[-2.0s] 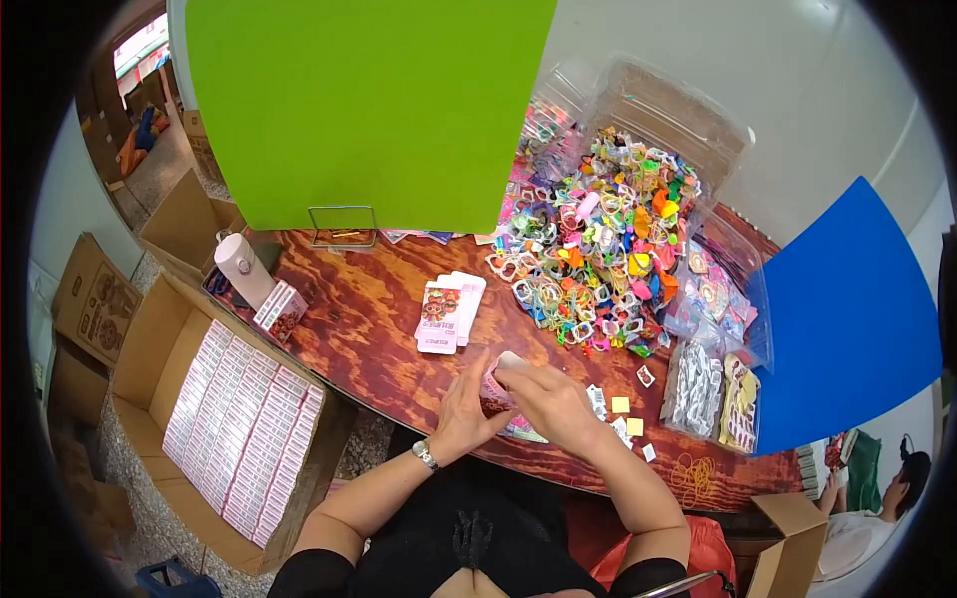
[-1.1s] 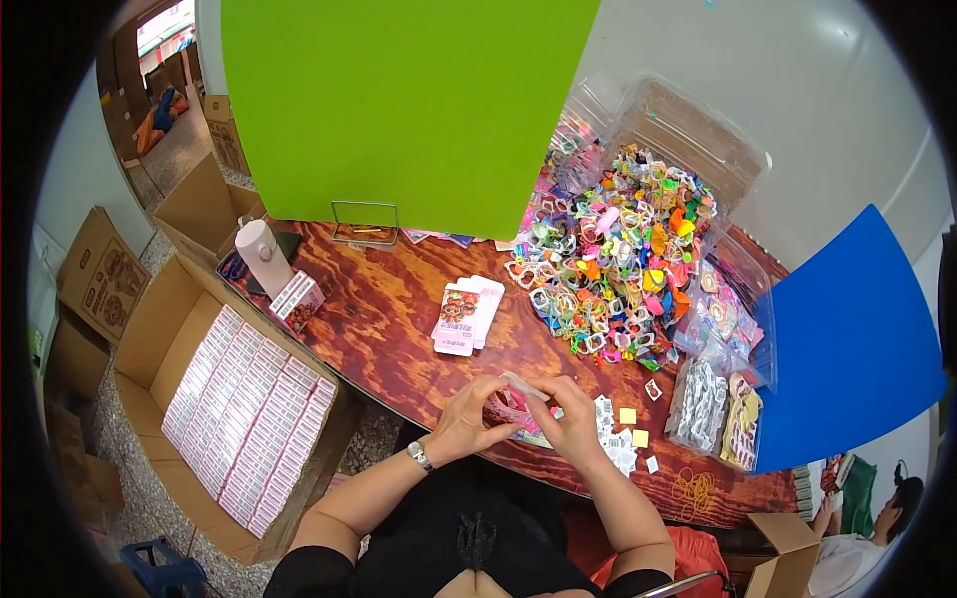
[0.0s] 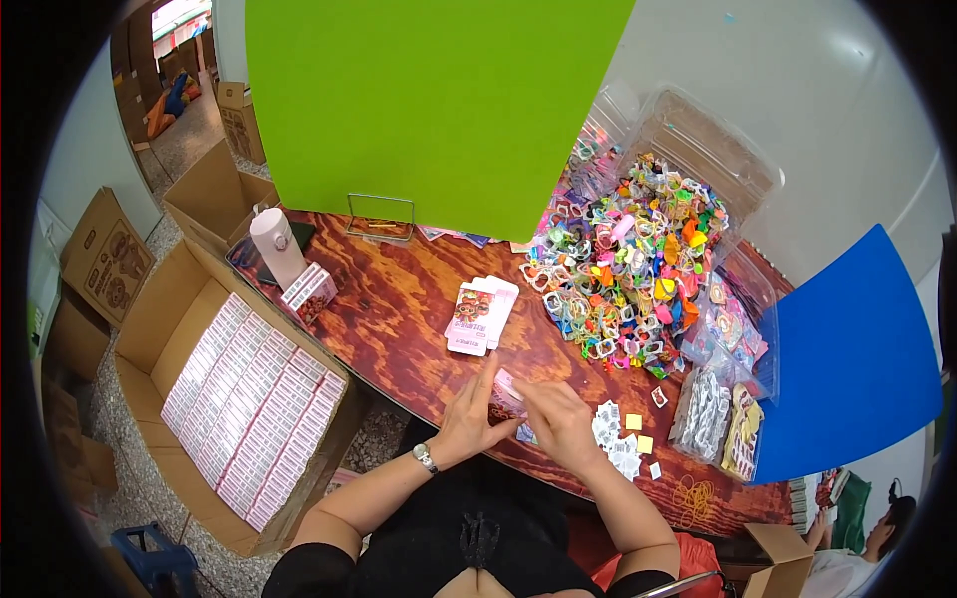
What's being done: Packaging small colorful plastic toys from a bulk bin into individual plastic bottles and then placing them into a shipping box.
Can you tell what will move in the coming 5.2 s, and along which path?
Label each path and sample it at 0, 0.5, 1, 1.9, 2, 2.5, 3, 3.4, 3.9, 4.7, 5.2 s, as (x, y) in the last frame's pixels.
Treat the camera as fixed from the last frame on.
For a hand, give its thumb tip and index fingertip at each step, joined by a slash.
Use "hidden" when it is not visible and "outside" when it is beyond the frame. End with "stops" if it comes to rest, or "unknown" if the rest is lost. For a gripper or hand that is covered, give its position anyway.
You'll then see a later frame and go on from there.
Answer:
small pink printed carton: (505, 398) (503, 398) (458, 371) (324, 295) (328, 293) (321, 303) stops
small pink printed carton: (470, 318) (470, 318) (470, 318) (466, 316) (468, 315) (449, 335) (473, 359) (483, 378) (476, 381) (477, 388) (494, 374)
left hand: (515, 420)/(490, 353) (519, 422)/(487, 350) (451, 387)/(441, 338) (338, 307)/(316, 269) (342, 305)/(320, 268) (469, 346)/(453, 324) (491, 379)/(450, 332) (489, 399)/(479, 361) (487, 399)/(461, 341) (484, 403)/(451, 342) (492, 425)/(447, 358)
right hand: (528, 404)/(523, 380) (521, 410)/(524, 380) (495, 384)/(498, 351) (479, 356)/(473, 337) (482, 358)/(474, 340) (474, 414)/(460, 402) (491, 375)/(495, 357) (492, 395)/(490, 377) (495, 386)/(493, 369) (492, 398)/(491, 376) (528, 371)/(533, 348)

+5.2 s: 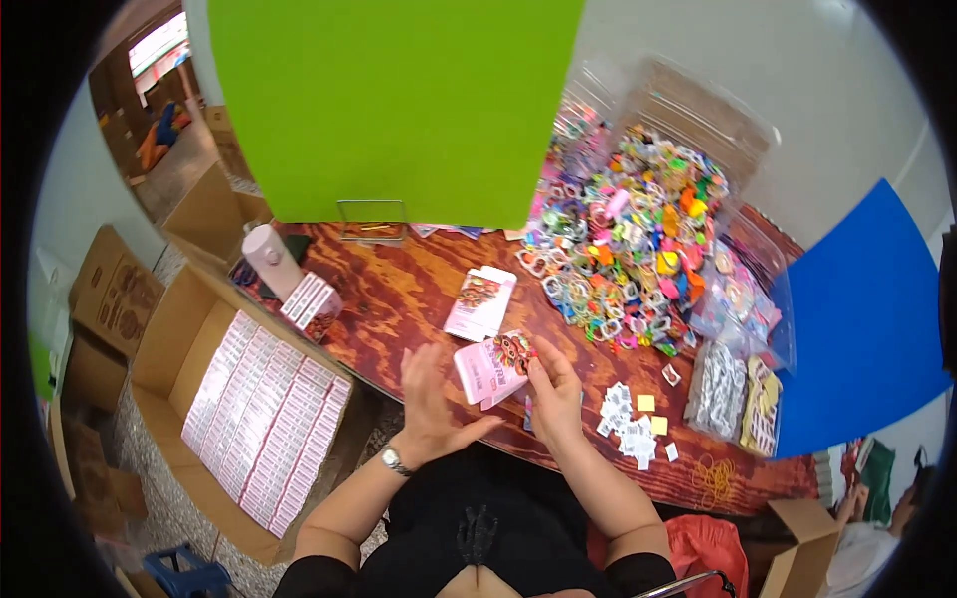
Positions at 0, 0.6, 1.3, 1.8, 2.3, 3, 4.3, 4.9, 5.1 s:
small pink printed carton: (495, 366) (484, 382) (487, 392) (495, 392) (499, 388) (508, 393) (519, 371) (507, 379) (505, 383)
pink card packet: (554, 397) (548, 400) (512, 384) (504, 391) (501, 388) (511, 389) (518, 365) hidden hidden
small yellow plastic toy: hidden hidden hidden hidden hidden (630, 268) (551, 328) (513, 360) hidden
left hand: (496, 418)/(443, 355) (500, 405)/(471, 355) (504, 411)/(478, 377) (505, 411)/(487, 375) (502, 410)/(480, 371) (510, 416)/(492, 373) (529, 400)/(501, 355) stops
right hand: (531, 361)/(534, 337) (556, 404)/(572, 379) (552, 375)/(551, 367) (524, 398)/(519, 388) (599, 332)/(599, 323) (624, 274)/(620, 267) (562, 331)/(554, 311) (525, 359)/(514, 341) (522, 369)/(510, 350)

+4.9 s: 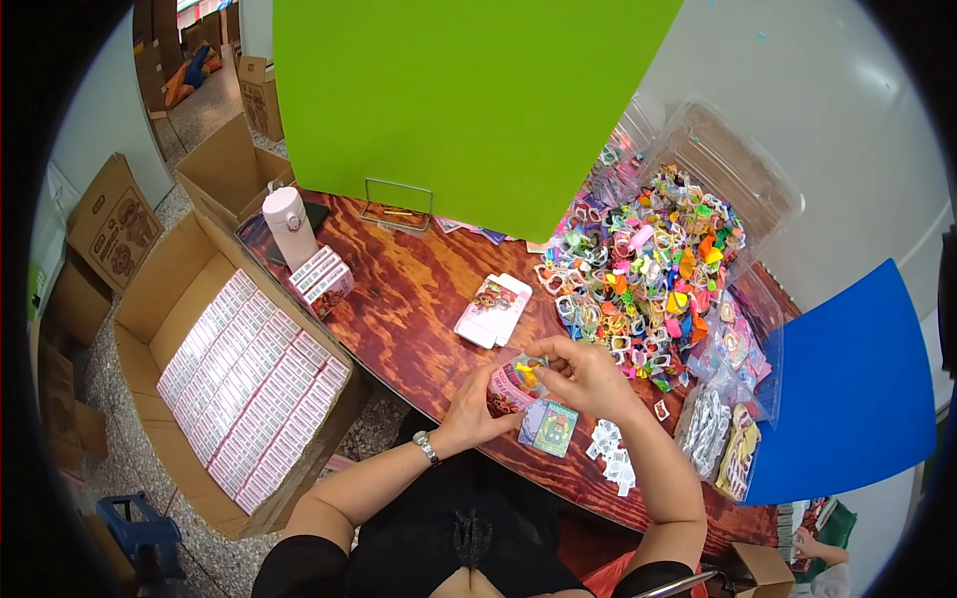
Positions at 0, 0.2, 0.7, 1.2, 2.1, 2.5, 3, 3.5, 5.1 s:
small pink printed carton: (510, 389) (508, 393) (529, 391) (535, 401) (542, 410) (543, 411) (546, 411) (537, 409) (525, 413)
yellow square piece: (638, 432) (638, 432) (638, 432) (630, 434) (623, 419) (618, 418) (631, 413) hidden hidden
left hand: (521, 416)/(504, 366) (522, 416)/(503, 363) (522, 419)/(511, 363) (524, 430)/(521, 374) (530, 438)/(527, 381) (533, 438)/(530, 381) (536, 438)/(531, 382) (535, 431)/(528, 378) (526, 437)/(521, 375)
right hand: (539, 373)/(530, 354) (532, 382)/(525, 362) (663, 395)/(668, 380) (627, 439)/(639, 424) (611, 423)/(622, 423) (607, 425)/(622, 424) (619, 416)/(628, 413) (552, 413)/(560, 388) (539, 413)/(542, 399)

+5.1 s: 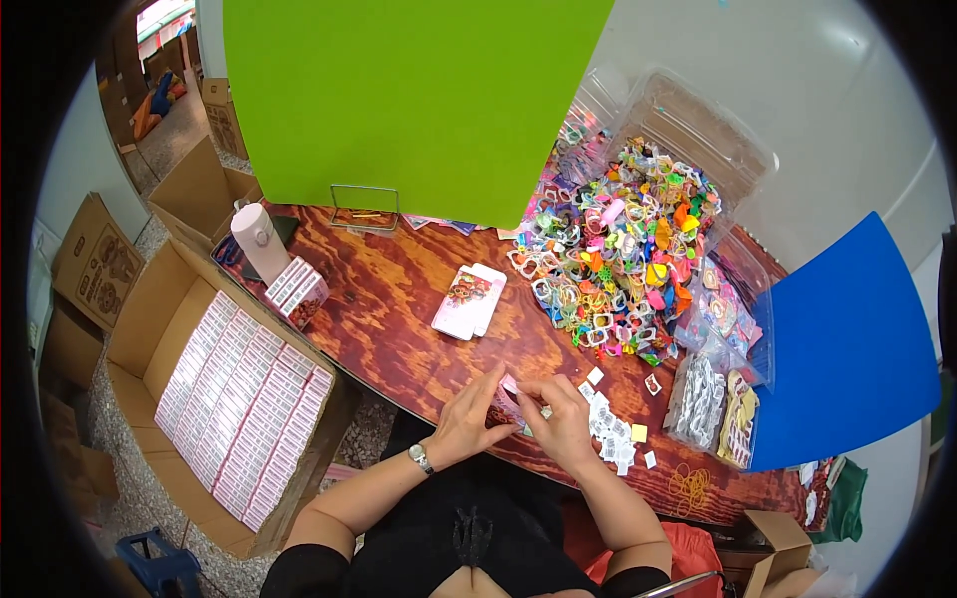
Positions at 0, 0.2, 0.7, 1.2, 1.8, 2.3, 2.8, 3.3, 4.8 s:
small pink printed carton: (507, 401) (505, 401) (506, 401) (471, 384) (324, 291) (326, 290) (318, 303) stops
small pink printed carton: (464, 302) (464, 302) (464, 302) (464, 302) (463, 302) (460, 308) (432, 332) (462, 356) (476, 374)
left hand: (514, 425)/(500, 363) (511, 423)/(493, 360) (513, 422)/(493, 358) (469, 407)/(462, 352) (321, 301)/(315, 268) (337, 302)/(316, 267) (454, 349)/(433, 320) (485, 378)/(443, 339) (481, 393)/(460, 337)
right hand: (522, 399)/(523, 385) (520, 403)/(515, 388) (511, 408)/(519, 371) (486, 395)/(486, 353) (464, 344)/(467, 307) (470, 342)/(464, 327) (471, 403)/(457, 391) (480, 374)/(484, 355) (498, 384)/(497, 367)

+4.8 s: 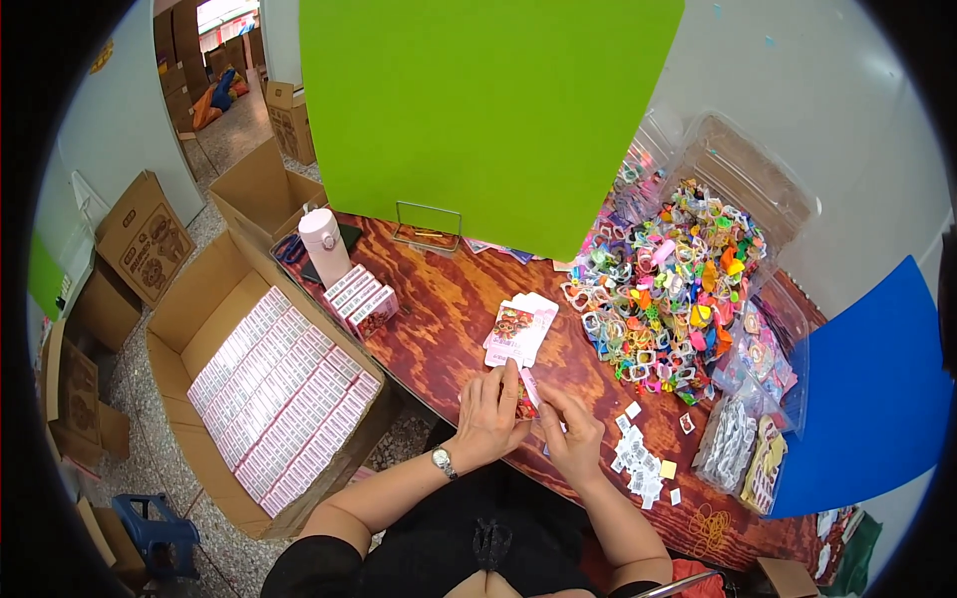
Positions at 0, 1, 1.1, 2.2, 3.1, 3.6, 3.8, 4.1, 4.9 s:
small pink printed carton: (522, 395) (510, 406) (510, 404) (525, 413) (539, 417) stops
green picture card packet: (585, 433) (585, 433) (594, 434) (572, 392) (578, 414) (580, 411) (573, 408) (576, 410) (584, 408)
white plastic ring frame: (688, 423) (688, 423) (688, 423) (688, 423) (686, 416) (646, 418) (627, 419) (627, 421) hidden
left hand: (523, 414)/(511, 359) (527, 435)/(506, 371) (527, 433)/(507, 373) (532, 436)/(517, 400) (529, 441)/(523, 396) (536, 445)/(527, 397) (534, 444)/(525, 397) (539, 444)/(532, 398) (543, 444)/(539, 396)
right hand: (541, 407)/(543, 390) (555, 435)/(568, 407) (569, 444)/(584, 413) (558, 416)/(556, 403) (682, 424)/(686, 412) (622, 421)/(634, 407) (615, 426)/(631, 415) (616, 419)/(627, 417) (555, 424)/(559, 409)

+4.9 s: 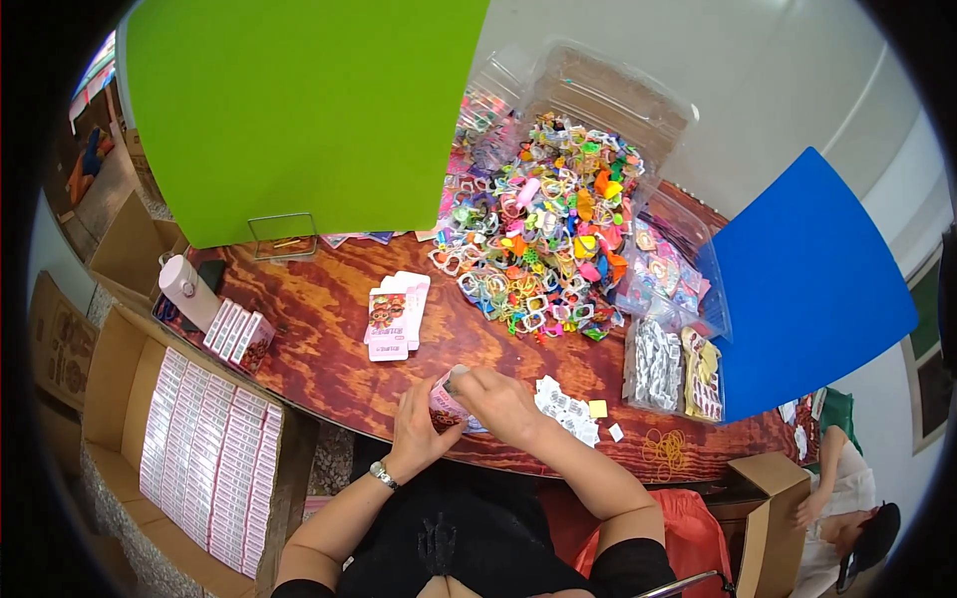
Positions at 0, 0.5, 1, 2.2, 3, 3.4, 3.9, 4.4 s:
dark red sachet: hidden hidden hidden (464, 383) (458, 394) (450, 393) (442, 392) (452, 390)
white plastic ring frame: hidden hidden (561, 345) (561, 345) (561, 345) (561, 345) (540, 353) (517, 362)
left hand: (459, 422)/(436, 376) (466, 427)/(438, 378) (461, 427)/(431, 377) (453, 449)/(449, 388) (444, 420)/(413, 371) (438, 422)/(418, 373) (443, 419)/(413, 370) (450, 421)/(421, 372)
right hand: (461, 401)/(460, 385) (496, 373)/(490, 355) (595, 326)/(599, 321) (464, 391)/(472, 349) (485, 390)/(484, 380) (453, 414)/(441, 396) (545, 350)/(541, 337) (525, 365)/(525, 345)

